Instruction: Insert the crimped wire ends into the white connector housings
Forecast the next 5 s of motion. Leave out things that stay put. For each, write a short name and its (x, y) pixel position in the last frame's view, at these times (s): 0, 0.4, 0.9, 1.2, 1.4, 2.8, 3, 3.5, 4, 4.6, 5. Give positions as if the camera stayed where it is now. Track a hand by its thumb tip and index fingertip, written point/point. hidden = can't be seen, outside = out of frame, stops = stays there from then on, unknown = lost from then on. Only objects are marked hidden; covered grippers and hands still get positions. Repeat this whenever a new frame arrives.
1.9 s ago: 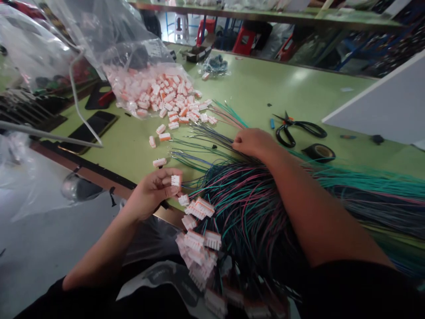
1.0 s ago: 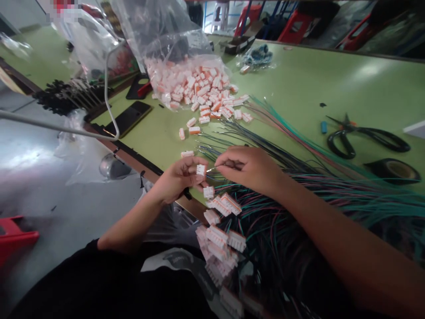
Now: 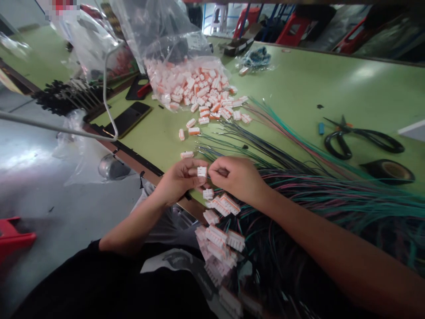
left hand: (212, 179)/(207, 168) (212, 182)/(208, 170) (213, 185)/(209, 174) (212, 186)/(209, 175) (211, 186)/(209, 175) (204, 186)/(203, 173) (203, 185)/(203, 173) (204, 185)/(203, 173) (204, 186)/(203, 174) (206, 185)/(206, 174) (209, 186)/(207, 175)
right hand: (212, 171)/(214, 177) (211, 173)/(212, 179) (294, 141)/(284, 141) (302, 149)/(291, 151) unknown

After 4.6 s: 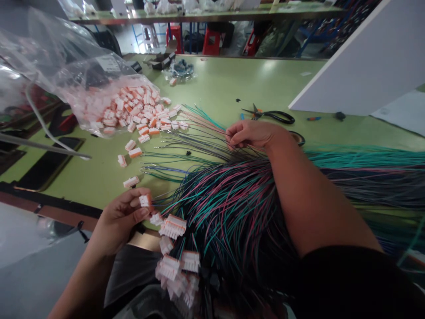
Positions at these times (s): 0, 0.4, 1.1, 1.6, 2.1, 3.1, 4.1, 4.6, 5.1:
white and orange connector housing: (145, 201) (145, 200) (145, 200) (145, 201) (145, 201) (145, 200) (141, 197) (170, 151) hidden
black crimped wires: hidden hidden hidden (219, 137) (219, 138) (217, 135) (227, 118) (206, 130) (217, 114)
left hand: (151, 207)/(150, 195) (153, 208)/(150, 196) (151, 206)/(150, 193) (151, 207)/(151, 193) (150, 208)/(151, 195) (152, 207)/(151, 195) (150, 201)/(149, 189) (190, 147)/(182, 153) (182, 154)/(185, 158)
right hand: (226, 142)/(229, 146) (218, 150)/(224, 153) (221, 140)/(225, 138) (226, 149)/(226, 150) (226, 151)/(226, 153) (221, 147)/(222, 147) (226, 130)/(229, 127) (209, 148)/(211, 143) (214, 122)/(214, 128)

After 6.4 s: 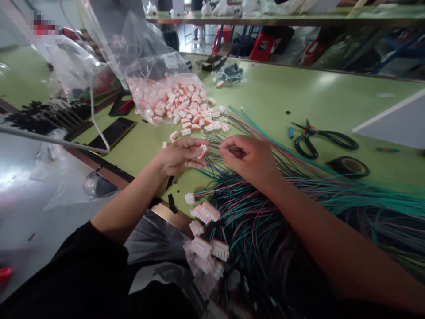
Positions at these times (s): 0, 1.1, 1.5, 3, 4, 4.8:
white and orange connector housing: (203, 151) (205, 152) (207, 152) (210, 158) (210, 156) (205, 154)
black crimped wires: (222, 148) (220, 159) (222, 157) (218, 157) (221, 154) hidden
left hand: (203, 152)/(209, 144) (205, 153)/(209, 145) (210, 154)/(211, 145) (214, 157)/(212, 151) (213, 156)/(213, 150) (210, 154)/(210, 147)
right hand: (221, 150)/(219, 153) (224, 154)/(225, 159) (226, 154)/(227, 157) (216, 155)/(218, 162) (220, 155)/(221, 159) (264, 132)/(258, 137)

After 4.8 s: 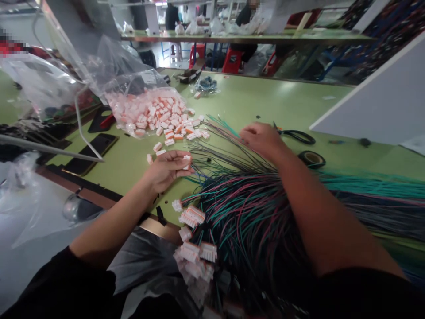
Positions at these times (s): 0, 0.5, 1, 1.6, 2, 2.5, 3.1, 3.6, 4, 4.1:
pink crimped wire: hidden hidden (250, 140) (198, 156) (206, 157) (207, 157) (204, 159) (201, 165) hidden hidden
left hand: (192, 161)/(191, 155) (192, 164)/(193, 159) (193, 164)/(193, 159) (192, 164)/(193, 155) (191, 164)/(192, 154) (191, 163)/(192, 154) (192, 164)/(194, 156) (196, 165)/(197, 162) (192, 163)/(193, 158) (193, 164)/(193, 158)
right hand: (238, 137)/(234, 141) (251, 147)/(249, 148) (256, 137)/(253, 138) (199, 156)/(193, 156) (208, 157)/(208, 162) (209, 156)/(208, 161) (207, 158)/(207, 165) (203, 162)/(202, 170) unknown

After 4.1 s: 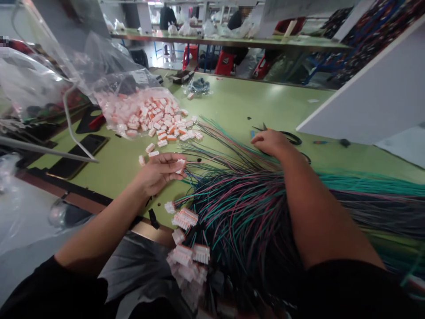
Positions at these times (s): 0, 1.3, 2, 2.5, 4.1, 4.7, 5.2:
white and orange connector housing: (181, 166) (184, 165) (184, 164) (186, 165) (185, 148) (206, 145) (210, 144)

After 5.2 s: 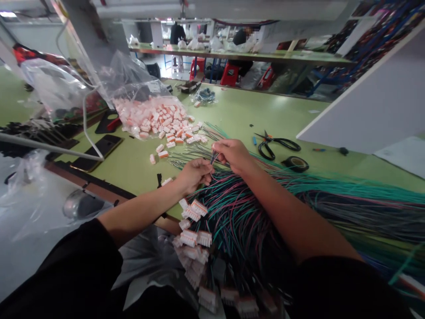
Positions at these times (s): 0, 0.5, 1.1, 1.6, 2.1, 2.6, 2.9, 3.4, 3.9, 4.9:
white and orange connector housing: (215, 146) (214, 148) (212, 147) (217, 147) (217, 147) (216, 147) (215, 145) (224, 145) (212, 145) (202, 147)
black tape roll: (296, 164) (296, 164) (232, 158) (215, 164) (215, 165) (211, 155) (204, 155) (205, 155) hidden hidden
left hand: (214, 166)/(210, 166) (210, 168)/(209, 166) (213, 167)/(208, 164) (212, 170)/(212, 165) (209, 166)/(212, 166) (211, 164)/(211, 168) (213, 164)/(211, 165) (218, 167)/(213, 163) (215, 163)/(215, 159) (209, 154)/(207, 163)

